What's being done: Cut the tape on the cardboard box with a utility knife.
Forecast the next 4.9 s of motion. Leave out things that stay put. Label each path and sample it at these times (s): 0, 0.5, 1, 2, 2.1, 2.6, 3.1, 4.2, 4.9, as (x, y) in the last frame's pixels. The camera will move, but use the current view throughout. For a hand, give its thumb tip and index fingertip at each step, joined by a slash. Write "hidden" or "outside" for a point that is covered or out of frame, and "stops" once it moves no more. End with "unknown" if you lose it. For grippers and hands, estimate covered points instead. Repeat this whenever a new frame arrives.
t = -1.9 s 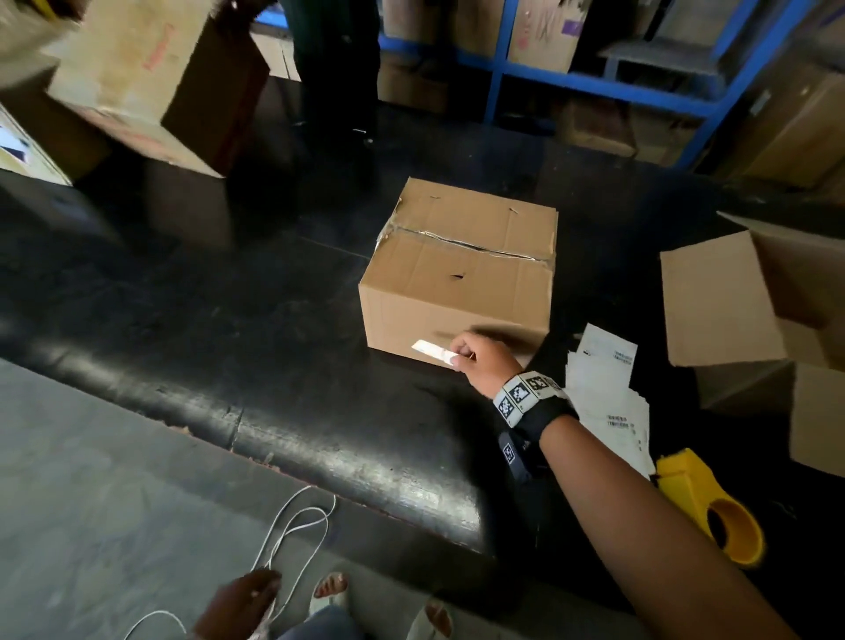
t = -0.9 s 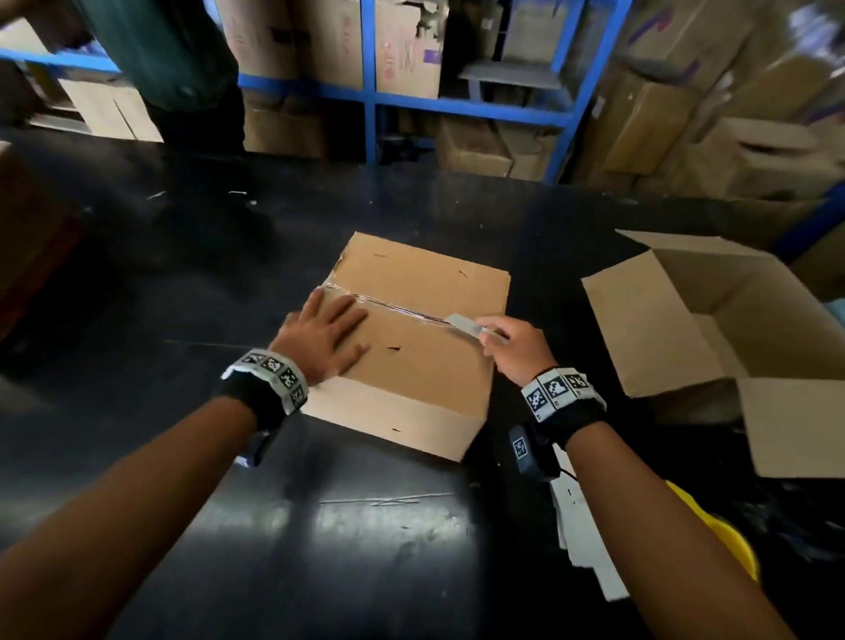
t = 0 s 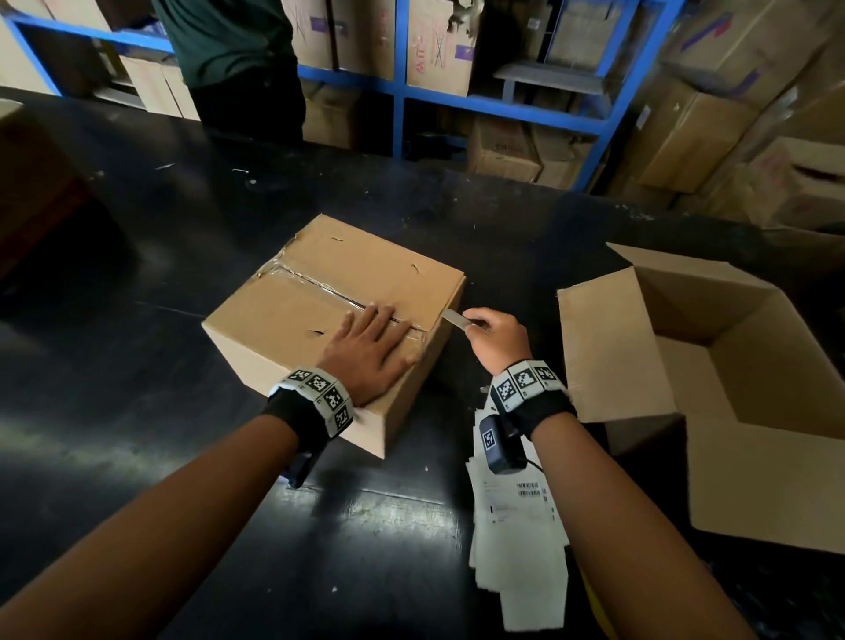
taped cardboard box with white label: (337, 323) (335, 325) (332, 327) (340, 326) (339, 331) (337, 367) (357, 326) (397, 333) (413, 321)
silver utility knife blade: (459, 321) (449, 332) (431, 356) (399, 336) (414, 329) (426, 337) (455, 322) (448, 344) (461, 388)
left hand: (412, 354)/(409, 317) (409, 351)/(408, 315) (406, 349)/(408, 315) (317, 320)/(316, 288) (324, 328)/(314, 298) (334, 435)/(354, 374) (413, 369)/(406, 339) (376, 387)/(382, 343) (399, 361)/(404, 322)
right hand: (471, 325)/(462, 314) (453, 338)/(447, 334) (433, 360)/(426, 356) (409, 342)/(405, 332) (425, 335)/(418, 327) (438, 345)/(429, 343) (464, 332)/(461, 329) (455, 349)/(454, 348) (467, 401)/(459, 388)

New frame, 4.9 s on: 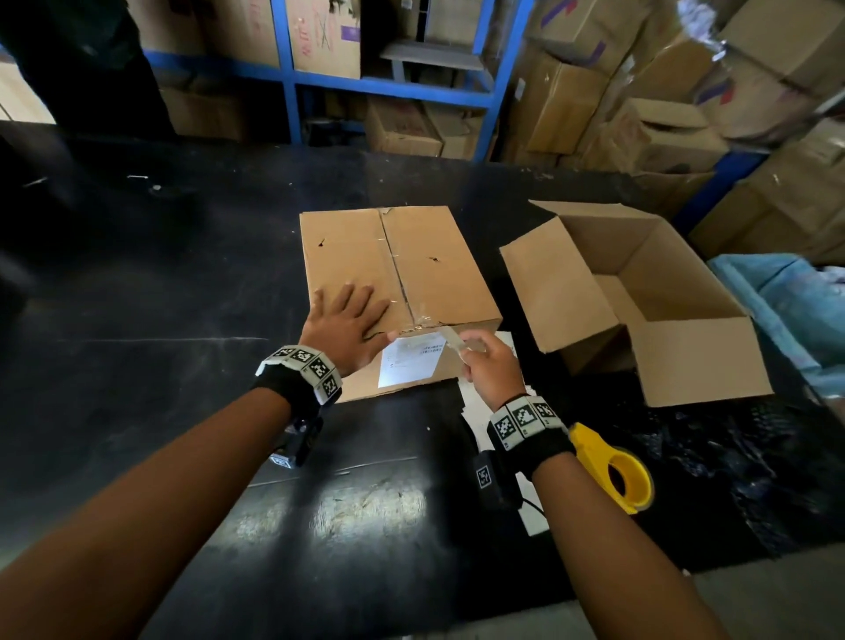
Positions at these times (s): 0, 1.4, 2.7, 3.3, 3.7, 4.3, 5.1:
silver utility knife blade: (457, 342) (418, 333) (447, 339) (417, 335) (412, 335) (417, 341) (407, 260)
left hand: (394, 331)/(386, 297) (385, 328)/(383, 299) (387, 333)/(393, 317) (385, 330)/(385, 325) (385, 330)/(383, 324) (384, 329)/(385, 324) (375, 315)/(356, 281)
right hand: (464, 352)/(456, 341) (418, 337)/(418, 336) (459, 346)/(452, 344) (422, 343)/(418, 339) (422, 345)/(420, 340) (432, 351)/(426, 347) (419, 260)/(410, 258)

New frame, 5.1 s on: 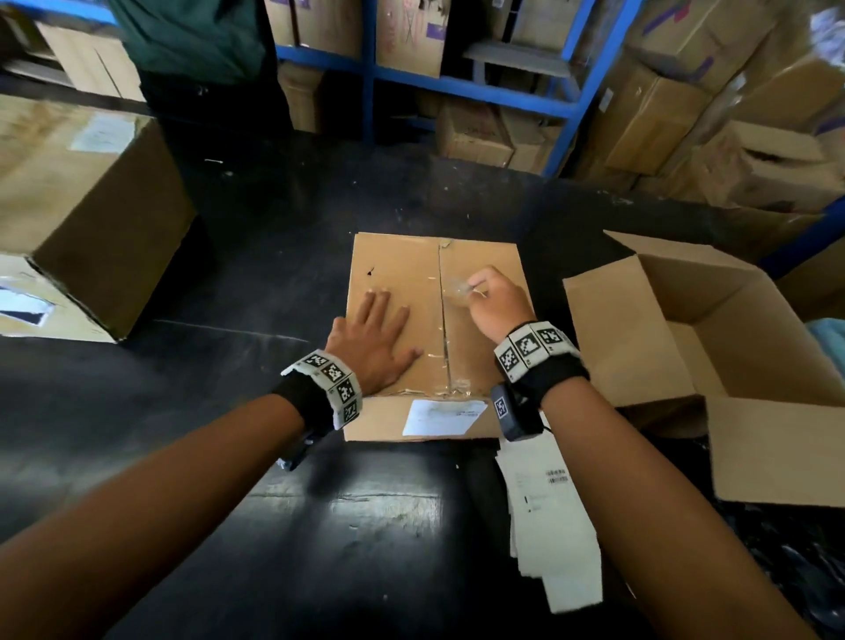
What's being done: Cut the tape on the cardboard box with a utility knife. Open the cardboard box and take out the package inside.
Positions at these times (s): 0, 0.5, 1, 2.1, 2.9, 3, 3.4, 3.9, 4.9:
taped cardboard box with white label: (438, 337) (433, 357) (428, 359) (425, 361) (434, 380) (436, 384) (441, 390) (435, 382) (442, 346)
silver utility knife blade: (463, 289) (450, 270) (442, 270) (451, 335) (453, 416) (458, 422) (466, 502) (431, 526) (435, 530)
left hand: (420, 344)/(405, 302) (414, 300)/(407, 272) (423, 302)/(431, 270) (420, 379)/(422, 338) (416, 423)/(414, 378) (419, 429)/(414, 381) (401, 451)/(406, 405) (392, 434)/(401, 406) (408, 303)/(394, 258)
right hand: (476, 292)/(466, 288) (455, 266)/(451, 268) (444, 268)/(439, 263) (448, 343)/(444, 345) (461, 419)/(462, 427) (474, 427)/(469, 428) (487, 527)/(488, 534) (455, 535)/(446, 532) (488, 380)/(515, 357)

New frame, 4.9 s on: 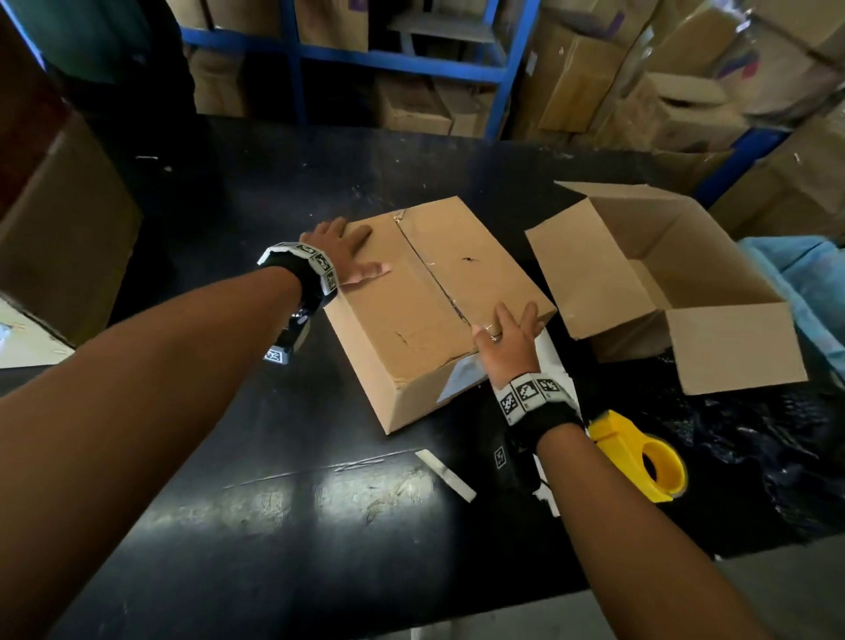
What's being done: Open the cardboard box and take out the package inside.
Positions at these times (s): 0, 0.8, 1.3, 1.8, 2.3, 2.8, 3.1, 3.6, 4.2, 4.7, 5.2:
taped cardboard box with white label: (429, 303) (385, 347) (380, 345) (390, 360) (393, 403) (397, 436) (391, 404) (388, 395) (390, 386) (383, 369) (387, 377)
left hand: (390, 267)/(368, 227) (344, 365)/(275, 357) (341, 352)/(314, 322) (347, 350)/(314, 298) (291, 348)/(294, 333) (317, 585)/(313, 540) (319, 511)/(315, 464) (321, 409)/(308, 349) (332, 384)/(325, 330) (359, 390)/(365, 344) (378, 396)/(378, 377)
right hand: (477, 327)/(498, 304) (450, 312)/(450, 302) (442, 321)/(442, 313) (450, 328)/(445, 314) (478, 351)/(472, 329) (481, 561)/(472, 523) (477, 472)/(463, 437) (419, 368)/(425, 351) (437, 252)/(430, 237) (433, 264)/(423, 236) (423, 318)/(420, 286)

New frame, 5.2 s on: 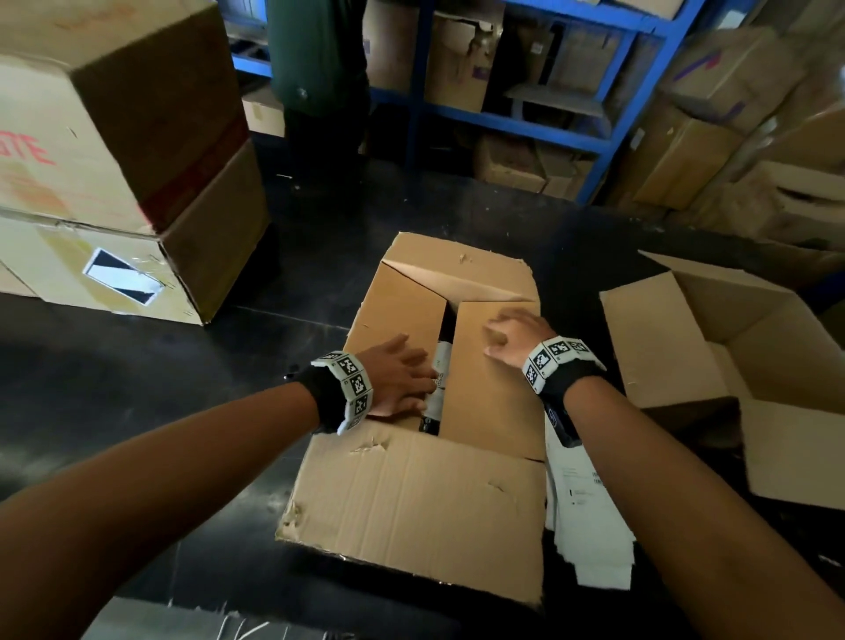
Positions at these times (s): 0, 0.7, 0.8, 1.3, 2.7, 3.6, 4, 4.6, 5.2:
black wrapped package with white label: (438, 383) (438, 383) (438, 383) (438, 383) (442, 386) (441, 389) (450, 372) (468, 318) (483, 310)
left hand: (429, 406)/(432, 391) (338, 326)/(333, 306) (332, 346)/(328, 322) (382, 425)/(363, 385) (449, 327)/(431, 315) (436, 348)/(406, 320) (440, 339)/(410, 302) (461, 279)/(438, 212) (474, 274)/(441, 195)
right hand: (484, 348)/(486, 320) (428, 412)/(445, 399) (426, 409)/(443, 391) (607, 368)/(594, 355) (470, 338)/(478, 344) (455, 343)/(492, 330) (460, 340)/(501, 304) (493, 282)/(541, 228) (507, 295)/(566, 248)

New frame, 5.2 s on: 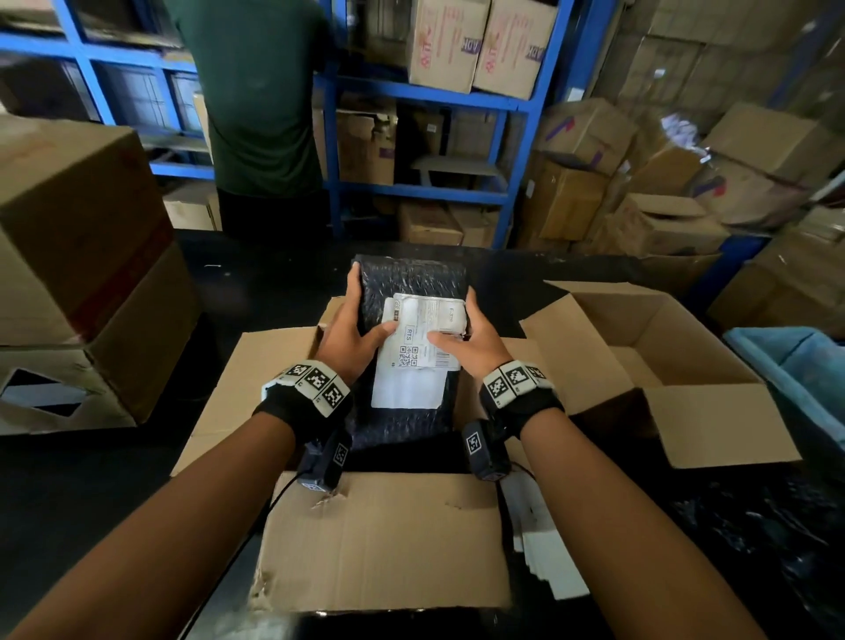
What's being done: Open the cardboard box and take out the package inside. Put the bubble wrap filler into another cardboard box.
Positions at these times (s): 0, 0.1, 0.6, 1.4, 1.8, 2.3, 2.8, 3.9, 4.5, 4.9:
black wrapped package with white label: (411, 354) (432, 345) (731, 385) (728, 306) (668, 332) (636, 368) (640, 369) (671, 366) stops
black bubble wrap filler: (753, 534) (753, 534) (753, 534) (753, 534) (753, 534) (753, 534) (753, 534) (753, 534) (780, 519) (817, 518)
left hand: (394, 324)/(354, 263) (413, 311)/(371, 250) (708, 336)/(628, 257) (692, 280)/(653, 234) (640, 319)/(602, 286) (612, 357)/(577, 329) (618, 347)/(600, 350) outside/(824, 477) (762, 544)/(722, 495) (789, 539)/(776, 502)
right hand: (428, 337)/(470, 290) (450, 325)/(487, 274) (706, 341)/(735, 280) (711, 285)/(730, 251) (656, 320)/(664, 289) (625, 356)/(629, 332) (631, 349)/(629, 343) (816, 457)/(796, 437) (796, 524)/(751, 474) (822, 508)/(794, 479)

